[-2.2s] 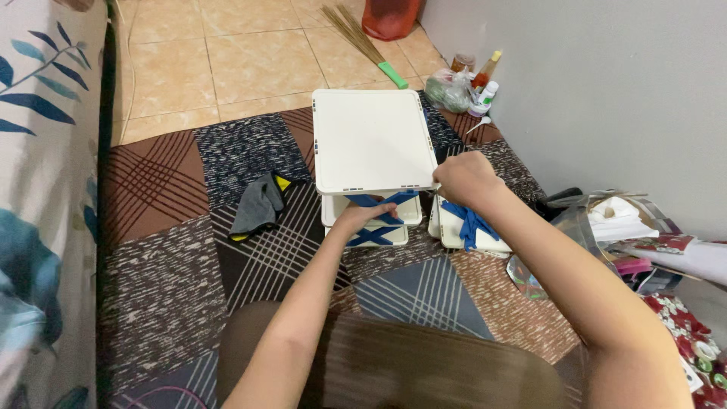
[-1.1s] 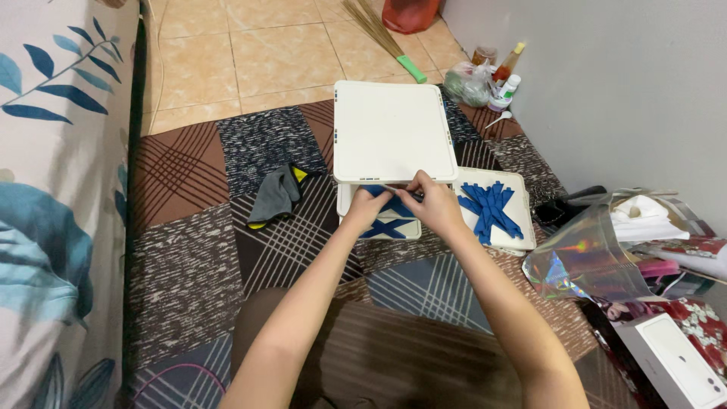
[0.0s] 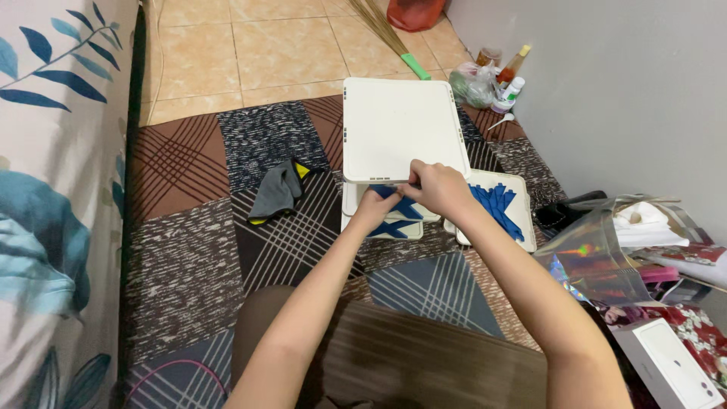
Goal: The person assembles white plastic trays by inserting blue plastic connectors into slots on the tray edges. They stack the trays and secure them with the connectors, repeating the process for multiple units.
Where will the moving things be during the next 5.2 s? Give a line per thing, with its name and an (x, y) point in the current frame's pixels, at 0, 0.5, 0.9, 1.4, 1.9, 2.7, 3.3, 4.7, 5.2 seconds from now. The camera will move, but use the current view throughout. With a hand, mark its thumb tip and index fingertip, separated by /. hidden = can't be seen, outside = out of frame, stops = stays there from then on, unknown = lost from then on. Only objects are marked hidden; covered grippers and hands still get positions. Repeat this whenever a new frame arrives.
white tray rack with blue X connectors: (391, 208) (390, 209) (390, 211) (388, 209) (392, 206) (394, 201) (388, 195) (404, 202) (400, 201)
black-handled screwdriver: hidden hidden hidden hidden hidden (442, 193) (478, 111) (456, 193) (457, 190)
left hand: (401, 194)/(402, 193) (402, 192)/(402, 191) (401, 195)/(401, 192) (401, 204)/(399, 203) (400, 230)/(381, 193) (370, 140)/(347, 106) (390, 182)/(340, 156) (412, 189)/(412, 132) (412, 203)/(394, 176)
right hand: (400, 188)/(415, 183) (404, 185)/(414, 179) (398, 188)/(411, 180) (380, 169)/(377, 165) (426, 182)/(439, 172) (433, 196)/(440, 190) (467, 117)/(465, 118) (447, 193)/(457, 190) (448, 192)/(457, 188)

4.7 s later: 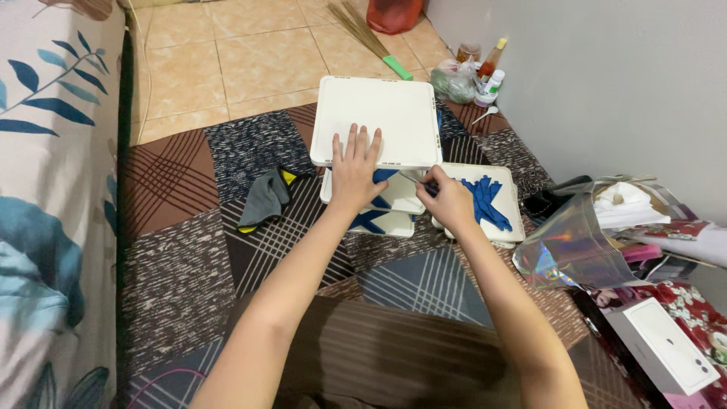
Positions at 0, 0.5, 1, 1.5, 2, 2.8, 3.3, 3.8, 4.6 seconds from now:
white plastic tray: (377, 120) (374, 122) (370, 125) (366, 127) (366, 126) (364, 127) (364, 126) stops
white tray rack with blue X connectors: (377, 199) (373, 198) (370, 200) (370, 203) (369, 200) (366, 201) (361, 203) (367, 201) (368, 201)
left hand: (385, 186)/(377, 131) (386, 200)/(366, 174) (365, 162)/(383, 189) (362, 161)/(378, 188) (366, 162)/(380, 191) (366, 165)/(379, 195) (366, 163)/(381, 193) (377, 174)/(383, 190) (331, 197)/(332, 194)
right hand: (417, 186)/(427, 183) (418, 186)/(426, 181) (412, 183)/(422, 179) (408, 175)/(414, 170) (409, 177)/(414, 172) (408, 178)/(412, 173) (397, 174)/(399, 171) (412, 186)/(420, 182) (419, 191)/(428, 183)

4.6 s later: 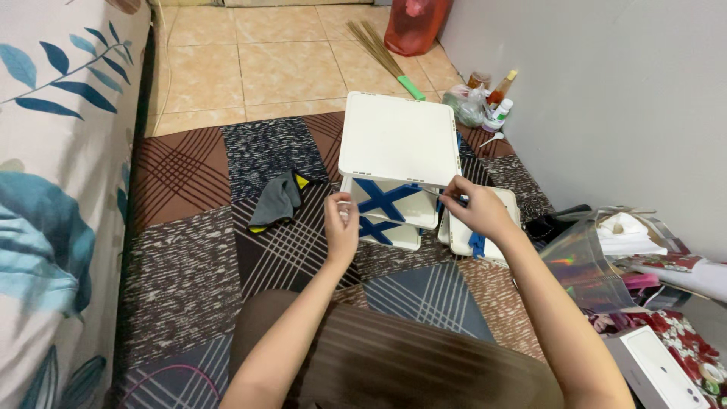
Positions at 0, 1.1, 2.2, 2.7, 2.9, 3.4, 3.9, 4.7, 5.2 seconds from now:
black-handled screwdriver: (454, 197) (397, 188) (385, 192) (390, 186) (392, 187) (389, 189) (386, 188) (381, 194) hidden
left hand: (354, 200)/(353, 198) (346, 163)/(368, 177) (341, 167)/(365, 179) (343, 162)/(371, 176) (342, 161)/(374, 169) (331, 162)/(371, 165) (333, 158)/(374, 164) (337, 164)/(373, 167) (337, 165)/(373, 166)
right hand: (442, 201)/(451, 195) (387, 188)/(384, 163) (377, 188)/(382, 165) (380, 184)/(385, 169) (380, 185)/(386, 169) (377, 186)/(385, 169) (377, 185)/(386, 172) (374, 188)/(384, 178) (369, 198)/(390, 174)

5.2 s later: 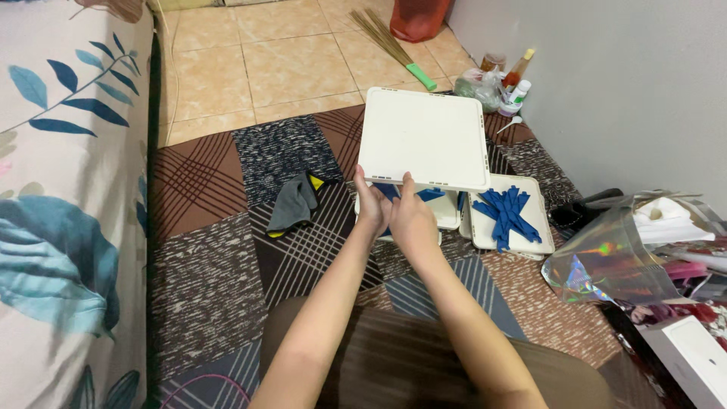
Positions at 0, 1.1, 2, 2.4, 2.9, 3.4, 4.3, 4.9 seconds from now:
black-handled screwdriver: hidden (414, 205) (409, 197) (411, 195) (412, 190) (424, 199) (407, 193) (413, 186)
left hand: (356, 168)/(392, 165) (357, 165)/(396, 165) (357, 163)/(389, 161) (356, 163)/(394, 162) (359, 161)/(391, 160) (353, 159)/(398, 168) (351, 166)/(379, 166) (350, 170)/(390, 182)
right hand: (392, 200)/(412, 174) (407, 202)/(407, 192) (403, 193)/(401, 169) (401, 192)/(400, 169) (404, 189)/(404, 172) (412, 195)/(421, 173) (397, 191)/(390, 171) (400, 179)/(403, 161)

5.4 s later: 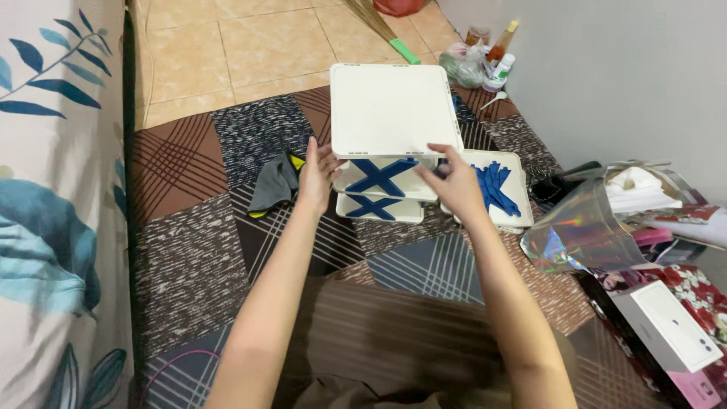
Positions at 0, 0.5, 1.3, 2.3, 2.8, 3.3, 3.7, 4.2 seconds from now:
white plastic tray: (393, 109) (400, 65) (500, 172) (494, 175) stops
white tray rack with blue X connectors: (384, 184) (384, 184) (384, 184) (384, 184) (390, 156) (380, 168) (386, 178) (399, 163)
black-handled screwdriver: (438, 170) (489, 122) (569, 212) (498, 157) (451, 128) (459, 92) (444, 154) (442, 96)
left hand: (310, 141)/(335, 146) (359, 111)/(352, 96) (463, 192)/(458, 186) (472, 157)/(474, 146) (369, 166)/(363, 153) (436, 200)/(422, 188) (356, 161)/(338, 145) (371, 156)/(346, 130)
right hand: (420, 171)/(436, 148) (476, 128)/(480, 129) (559, 210)/(565, 207) (489, 158)/(493, 161) (442, 133)/(452, 133) (450, 100)/(461, 98) (436, 163)/(447, 161) (434, 108)/(451, 97)

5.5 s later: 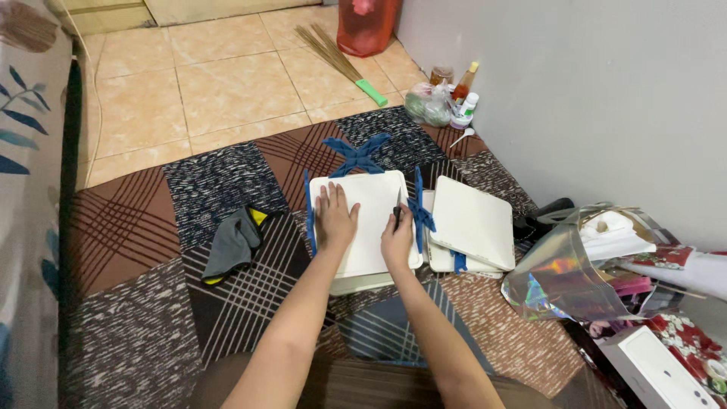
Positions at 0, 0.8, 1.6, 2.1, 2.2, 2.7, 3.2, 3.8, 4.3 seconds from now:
black-handled screwdriver: (398, 210) (382, 182) (384, 182) (380, 178) (379, 175) (375, 172) stops
left hand: (358, 204)/(336, 185) (363, 201)/(340, 179) (357, 180)/(332, 159) stops
right hand: (393, 213)/(401, 202) (381, 192)/(383, 179) (384, 191)/(385, 180) (381, 190)/(381, 178) (379, 190)/(381, 179) (376, 185)/(379, 178) (381, 184)/(382, 173) (377, 177)/(379, 176) (378, 174)/(379, 172)

